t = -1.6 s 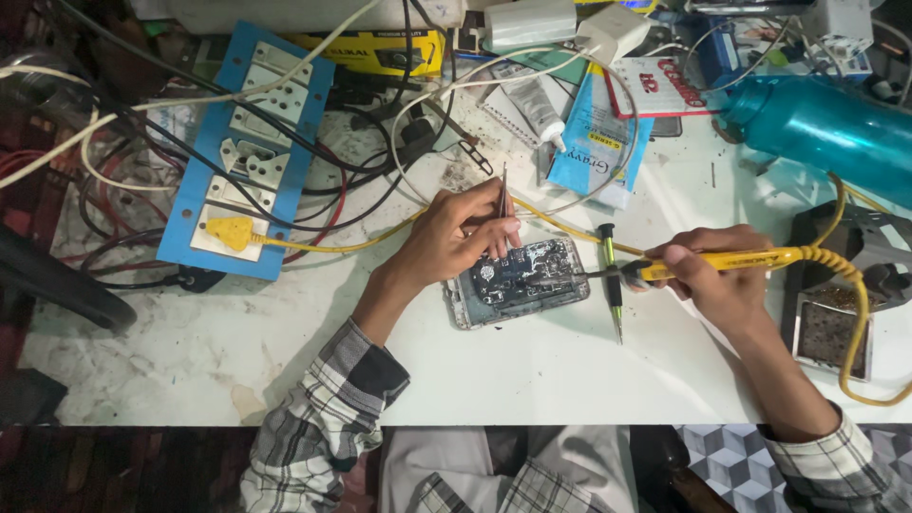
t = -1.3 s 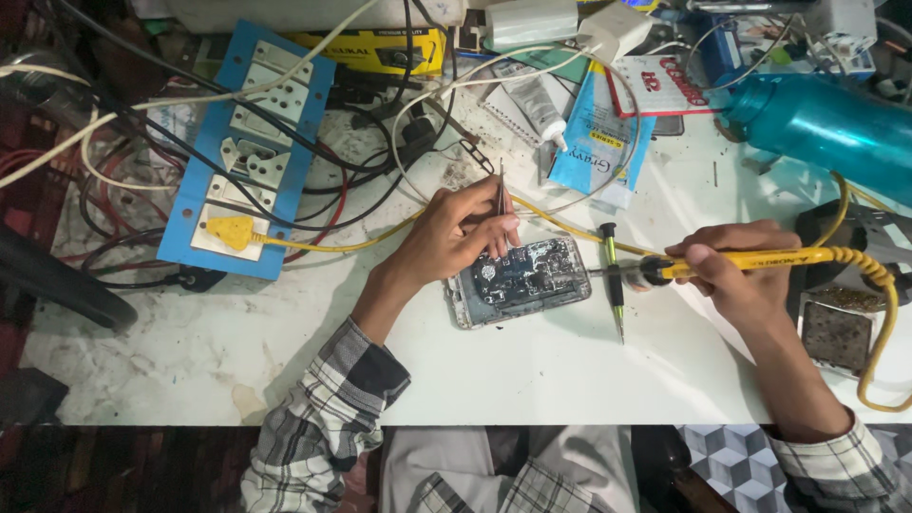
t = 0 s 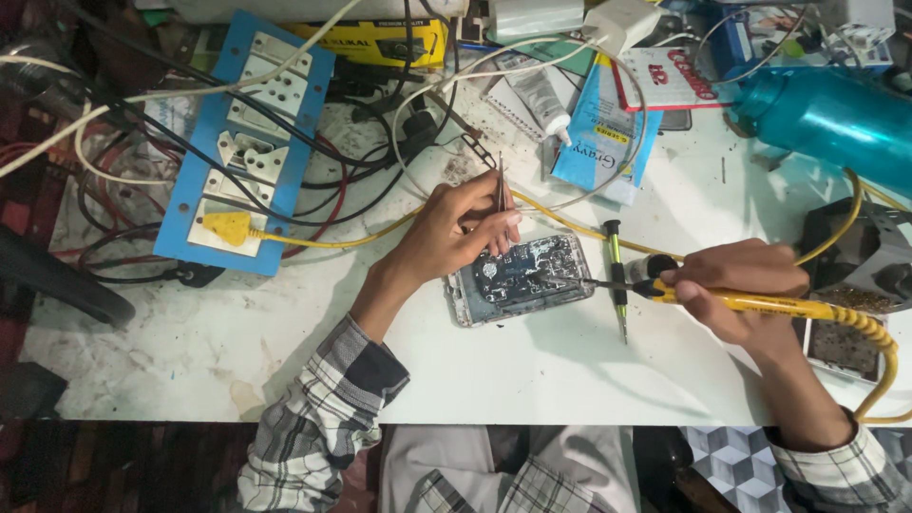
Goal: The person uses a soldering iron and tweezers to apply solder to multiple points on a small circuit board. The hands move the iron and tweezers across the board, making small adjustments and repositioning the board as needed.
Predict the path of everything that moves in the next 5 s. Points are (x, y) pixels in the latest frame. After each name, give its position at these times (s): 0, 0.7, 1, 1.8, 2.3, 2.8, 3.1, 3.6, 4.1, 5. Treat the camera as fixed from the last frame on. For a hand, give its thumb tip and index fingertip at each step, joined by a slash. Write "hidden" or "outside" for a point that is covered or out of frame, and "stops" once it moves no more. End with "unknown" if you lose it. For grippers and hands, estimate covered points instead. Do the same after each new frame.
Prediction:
yellow soldering iron: (698, 296) (677, 329) (676, 327) (680, 320) (675, 329) (664, 350) (666, 345) (668, 341) (666, 339) (669, 330)
right hand: (681, 279)/(684, 286) (662, 314)/(662, 311) (654, 322)/(659, 307) (665, 303)/(662, 298) (665, 309)/(663, 310) (646, 334)/(649, 327) (645, 330)/(648, 325) (645, 324)/(649, 318) (638, 340)/(638, 323) (651, 319)/(649, 306)

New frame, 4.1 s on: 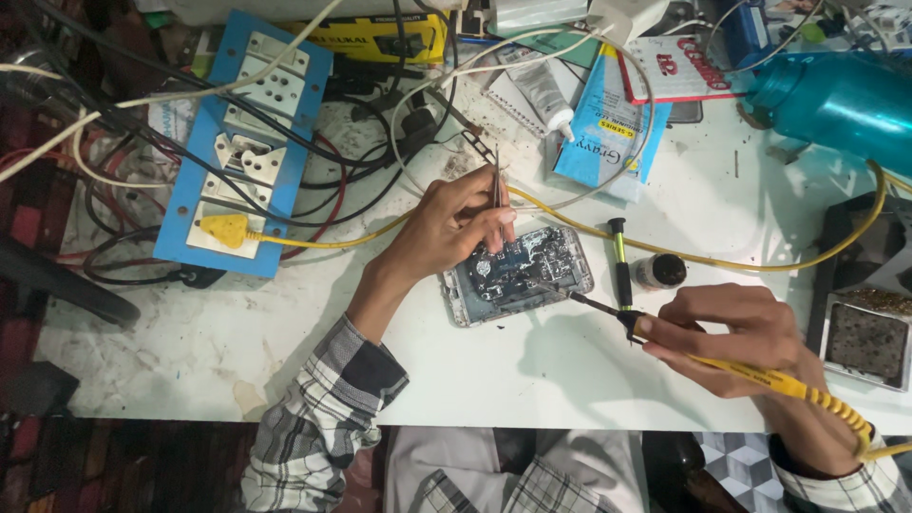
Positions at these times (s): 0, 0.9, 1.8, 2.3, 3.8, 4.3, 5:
yellow soldering iron: (673, 342) (676, 332) (653, 362) (644, 373) (643, 373) (637, 377) (650, 369)
right hand: (643, 343)/(643, 325) (657, 320)/(655, 308) (640, 339)/(640, 336) (627, 355)/(634, 354) (635, 356)/(632, 351) (625, 356)/(639, 367) (647, 344)/(638, 341)

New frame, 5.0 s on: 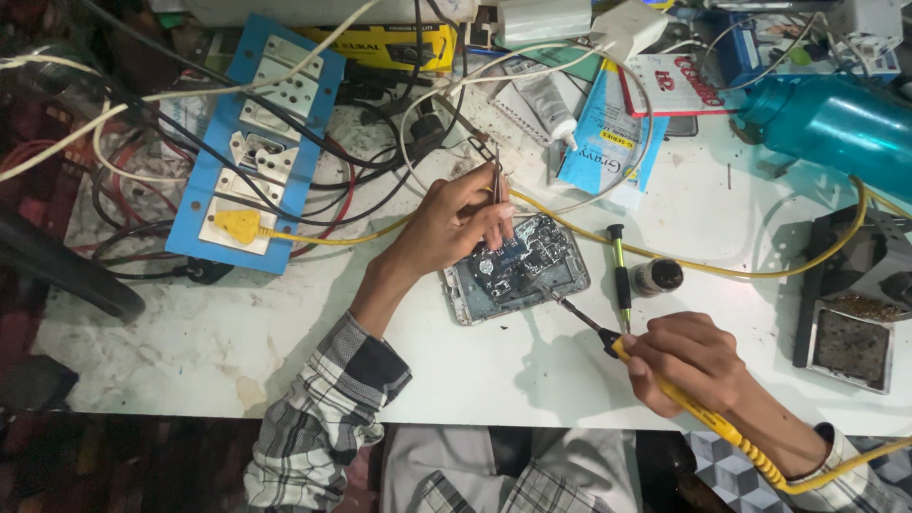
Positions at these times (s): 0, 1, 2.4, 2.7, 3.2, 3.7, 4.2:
yellow soldering iron: (647, 369) (694, 347) (715, 325) (719, 321) (715, 323) stops
metal tweezers: (499, 188) (511, 202) (511, 204) (512, 203) (518, 217) stops
small dark circuit board: (520, 256) (528, 278) (537, 277) stops
opened grey phone chassis: (516, 275) (524, 294) stops
left hand: (509, 208)/(504, 206) (524, 222)/(523, 217) (521, 228)/(519, 227) (528, 228)/(526, 226) (528, 239)/(521, 238) stops
right hand: (644, 346)/(636, 342) (683, 333)/(676, 327) (702, 305)/(701, 306) (711, 304)/(709, 305) (703, 304)/(697, 301) (706, 306)/(701, 303) (699, 294)/(697, 298)

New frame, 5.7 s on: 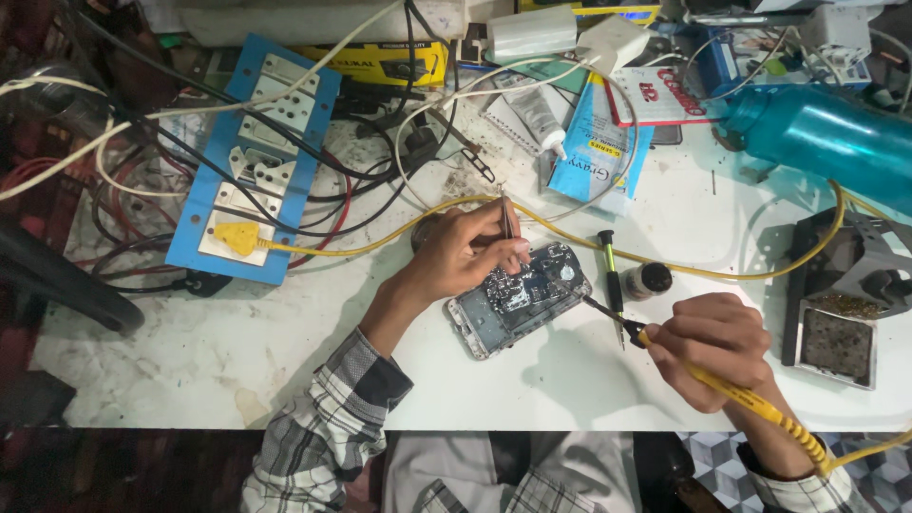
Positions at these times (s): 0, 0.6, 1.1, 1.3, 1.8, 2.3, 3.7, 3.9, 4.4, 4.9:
yellow soldering iron: (675, 356) (675, 355) (688, 346) (690, 343) (673, 350) (685, 344) (695, 330) (701, 328) (696, 330) (705, 321)
small dark circuit board: (533, 281) (534, 280) (532, 281) (534, 280) (534, 280) (533, 280) (532, 280) (531, 280) (520, 292) (514, 294)
opened grey phone chassis: (517, 301) (517, 301) (517, 301) (517, 301) (517, 301) (517, 301) (517, 301) (517, 301) (508, 315) (503, 319)
right hand: (658, 342)/(658, 334) (655, 342)/(656, 332) (675, 331)/(675, 315) (672, 326)/(674, 318) (660, 330)/(659, 328) (671, 322)/(673, 316) (673, 318)/(676, 315) (681, 317)/(682, 314) (685, 322)/(684, 323) (694, 306)/(689, 301)

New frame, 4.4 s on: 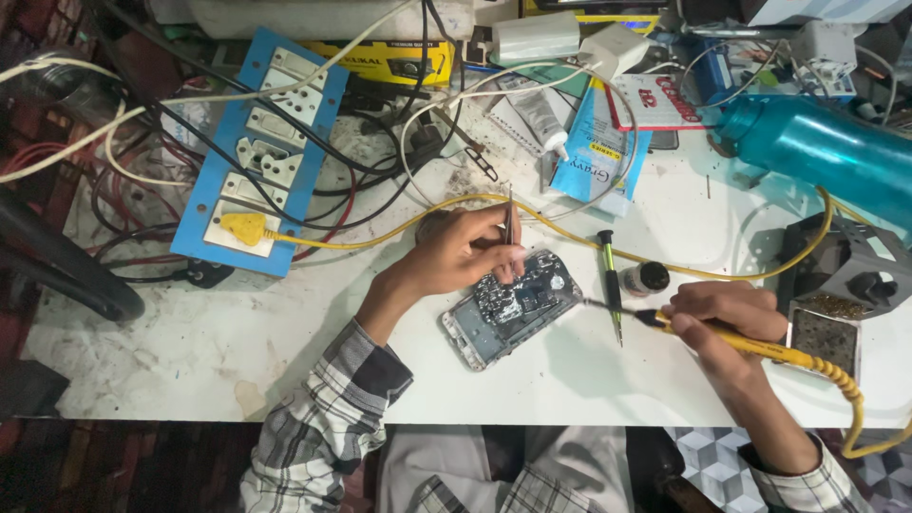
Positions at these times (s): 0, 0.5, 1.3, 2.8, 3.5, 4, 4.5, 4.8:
yellow soldering iron: (693, 329) (701, 320) (703, 314) (689, 262) (687, 272) stops
right hand: (682, 321)/(681, 323) (691, 305)/(686, 301) (696, 306)/(692, 298) (683, 239)/(672, 266) (665, 269)/(667, 271) (674, 255)/(674, 272) (675, 258)/(677, 275) (669, 275)/(673, 276)

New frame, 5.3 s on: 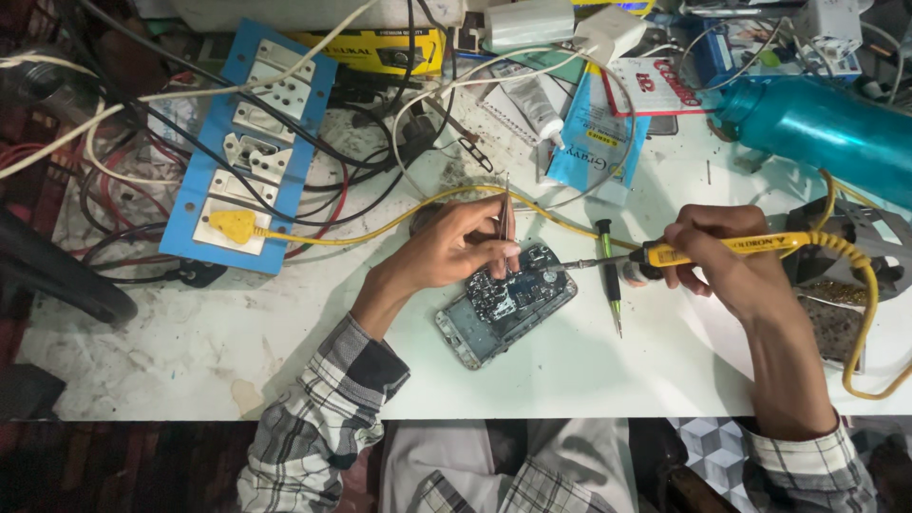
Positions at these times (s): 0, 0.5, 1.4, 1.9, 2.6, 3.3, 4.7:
yellow soldering iron: (685, 251) (686, 265) stops
right hand: (672, 233)/(667, 257) (666, 260)/(672, 273) (673, 251)/(672, 267) (668, 257)/(672, 271) stops

